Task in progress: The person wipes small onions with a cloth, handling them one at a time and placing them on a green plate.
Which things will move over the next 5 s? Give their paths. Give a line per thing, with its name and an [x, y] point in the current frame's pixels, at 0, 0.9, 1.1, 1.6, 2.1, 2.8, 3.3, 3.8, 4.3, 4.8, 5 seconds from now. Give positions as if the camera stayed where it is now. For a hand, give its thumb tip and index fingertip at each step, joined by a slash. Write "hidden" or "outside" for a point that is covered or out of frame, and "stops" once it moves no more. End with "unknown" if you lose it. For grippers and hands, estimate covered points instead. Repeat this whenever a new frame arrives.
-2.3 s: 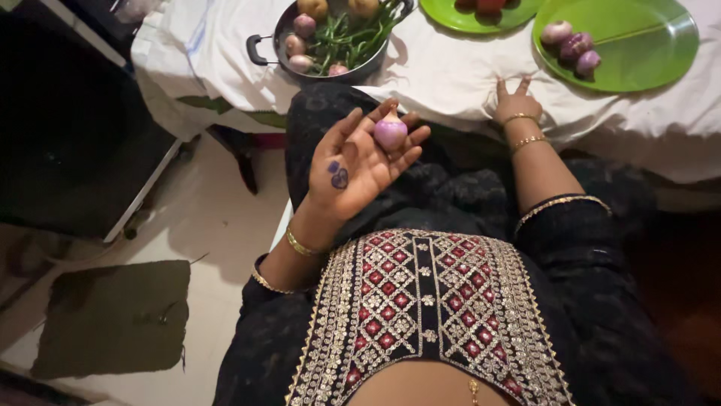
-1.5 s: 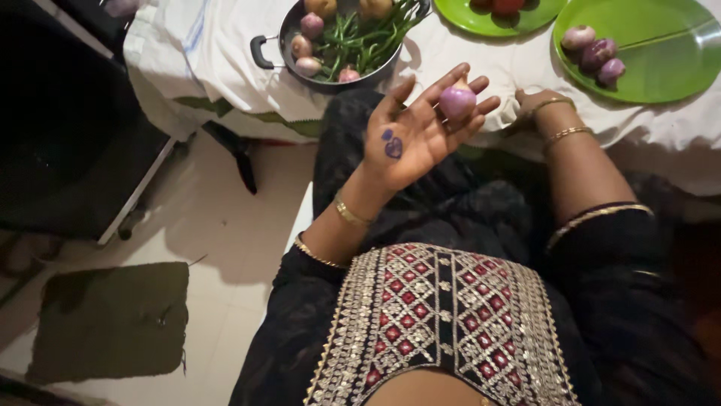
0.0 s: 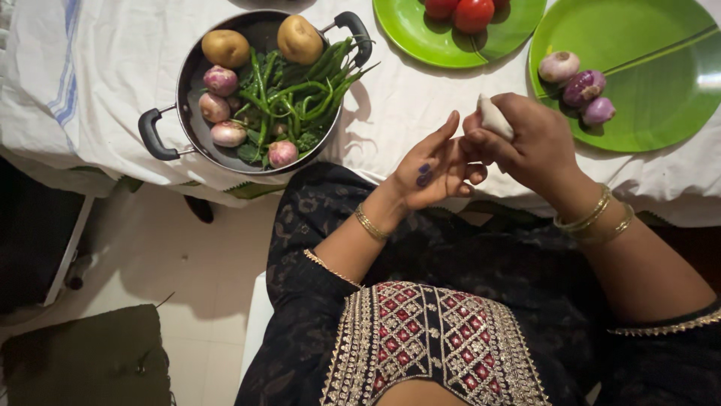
small pink-purple onion: hidden [469, 125] [469, 130] [469, 131] [468, 134] [476, 138] [480, 125] [469, 123] [457, 118] [471, 122] [473, 126]
small off-white wiping cloth: [495, 117] [493, 124] [491, 132] [487, 130] [488, 138] [497, 133] [495, 127] [515, 120] [479, 127] [492, 120] [493, 121]
left hand: [451, 111]/[490, 145] [449, 117]/[484, 148] [452, 126]/[470, 157] [453, 123]/[492, 153] [454, 128]/[489, 156] [461, 137]/[483, 139] [472, 146]/[476, 121] [473, 147]/[467, 109] [460, 129]/[458, 103] [465, 137]/[470, 110] [459, 135]/[471, 112]
right hand: [471, 134]/[489, 115] [478, 144]/[482, 106] [465, 153]/[472, 120] [478, 140]/[480, 122] [462, 156]/[479, 115] [478, 130]/[485, 131] [465, 135]/[478, 128] [491, 118]/[494, 128] [465, 132]/[467, 95] [492, 106]/[474, 103] [496, 99]/[476, 99]

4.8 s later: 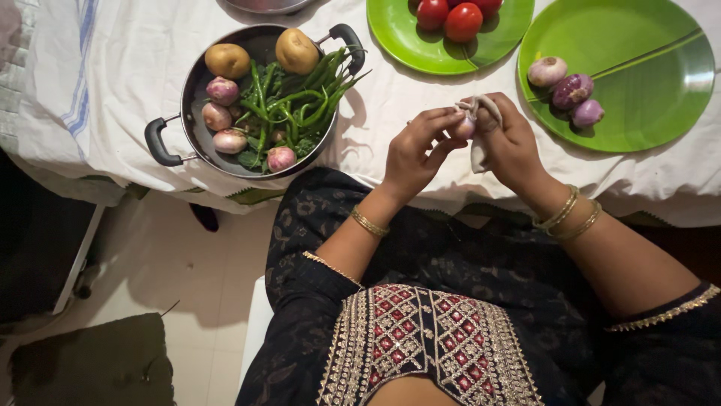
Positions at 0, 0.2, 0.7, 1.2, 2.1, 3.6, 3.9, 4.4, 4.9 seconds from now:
small pink-purple onion: [462, 126] [464, 130] [454, 110] [453, 115] [461, 123] [456, 111] [457, 114] [456, 114] [466, 107]
small off-white wiping cloth: [482, 124] [484, 125] [481, 113] [480, 120] [490, 118] [482, 124] [491, 119] [487, 117] [495, 117]
left hand: [457, 141]/[460, 114] [452, 139]/[462, 117] [461, 136]/[454, 98] [453, 132]/[449, 108] [455, 138]/[461, 107] [440, 121]/[457, 96] [438, 118]/[467, 106] [436, 115]/[463, 101] [448, 121]/[447, 108]
right hand: [482, 110]/[465, 108] [485, 104]/[467, 104] [466, 118]/[468, 101] [473, 114]/[461, 103] [480, 114]/[479, 105] [461, 132]/[460, 95] [470, 120]/[466, 107] [479, 109]/[465, 110] [486, 106]/[464, 102]

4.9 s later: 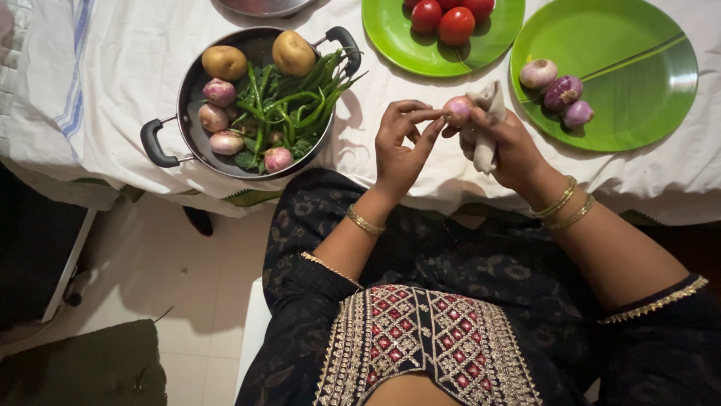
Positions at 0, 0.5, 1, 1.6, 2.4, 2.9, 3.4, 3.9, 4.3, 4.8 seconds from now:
small pink-purple onion: [458, 111] [460, 109] [456, 113] [453, 123] [449, 128] [448, 130] [449, 129] stops
small off-white wiping cloth: [487, 120] [489, 117] [489, 120] [481, 128] [478, 134] stops
left hand: [441, 123]/[440, 111] [444, 126]/[441, 113] [442, 125]/[436, 117] [443, 131]/[433, 126] [279, 79]/[277, 82] [286, 75]/[283, 78] [296, 77]/[288, 73] [305, 79]/[293, 66] [430, 139]/[422, 113] [427, 137]/[421, 107]
right hand: [478, 109]/[456, 105] [474, 116]/[467, 96] [473, 131]/[468, 101] [467, 131]/[451, 123] [463, 139]/[444, 137] [461, 139]/[444, 137] [463, 138]/[444, 134] [465, 132]/[445, 131] [457, 125]/[447, 119] [455, 130]/[447, 122]

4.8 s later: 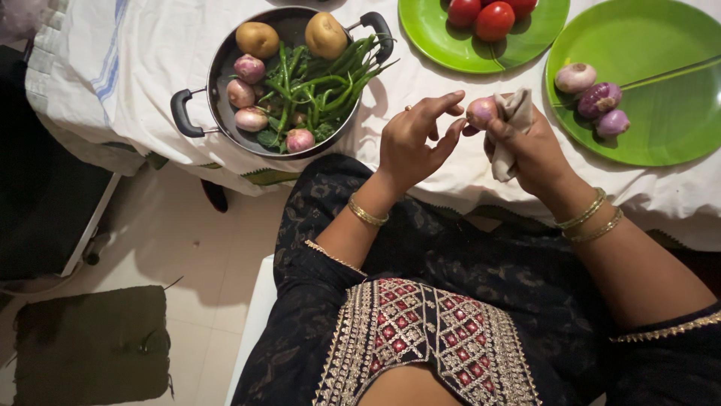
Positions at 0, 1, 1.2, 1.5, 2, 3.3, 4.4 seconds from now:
small pink-purple onion: [482, 113] [477, 117] [474, 121] [472, 123] [484, 114] [469, 113] [477, 118]
small off-white wiping cloth: [510, 124] [508, 128] [506, 131] [504, 131] [512, 126] [494, 132] [512, 127]
left hand: [461, 124]/[460, 92] [463, 127]/[445, 113] [462, 130]/[444, 118] [461, 134]/[440, 120] [385, 81]/[357, 63] [465, 134]/[464, 95] [476, 142]/[479, 105]
right hand: [491, 120]/[483, 111] [482, 134]/[488, 110] [482, 134]/[488, 115] [480, 136]/[483, 116] [495, 119]/[480, 115] stops

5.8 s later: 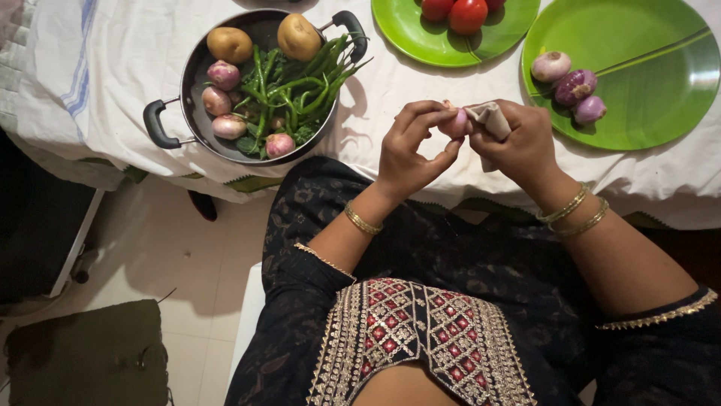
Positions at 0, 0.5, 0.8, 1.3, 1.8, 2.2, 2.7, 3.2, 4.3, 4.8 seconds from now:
left hand: [458, 140]/[452, 112] [458, 144]/[451, 113] [457, 142]/[449, 110] [444, 130]/[434, 97] [455, 138]/[441, 131] [447, 133]/[446, 116] [444, 132]/[444, 126] [446, 131]/[441, 122] [300, 76]/[319, 79] [457, 151]/[447, 122]
right hand: [472, 130]/[470, 115] [473, 123]/[475, 121] [473, 124]/[469, 115] [467, 124]/[466, 105] [476, 127]/[472, 106] [471, 127]/[469, 112] [468, 128]/[463, 120] [470, 131]/[463, 121] [474, 135]/[481, 100] [464, 146]/[470, 108]

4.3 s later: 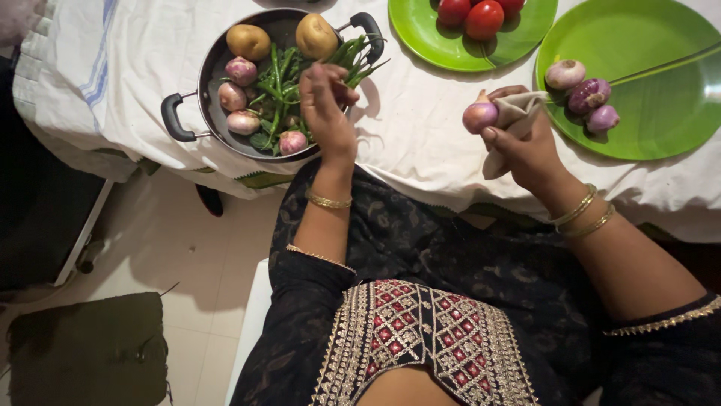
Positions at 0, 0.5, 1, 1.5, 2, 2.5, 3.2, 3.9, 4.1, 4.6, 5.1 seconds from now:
small pink-purple onion: [480, 116] [473, 125] [467, 131] [468, 128] [467, 129] [468, 128] [468, 128] [473, 123] stops
left hand: [314, 70]/[333, 74] [469, 150]/[460, 120] [467, 154]/[465, 128] [464, 148]/[453, 133] [466, 151]/[459, 124] [464, 148]/[457, 127] [461, 148]/[458, 131] [461, 139]/[471, 114] [458, 135]/[463, 117] [458, 132]/[457, 122] [457, 134]/[454, 125]
right hand: [487, 134]/[494, 99] [476, 145]/[483, 107] [474, 153]/[473, 116] [475, 150]/[475, 113] [474, 154]/[473, 113] [473, 152]/[475, 110] [472, 152]/[473, 112] [475, 145]/[480, 106] [476, 145]/[480, 107] [474, 147]/[479, 107] [479, 143]/[483, 103]

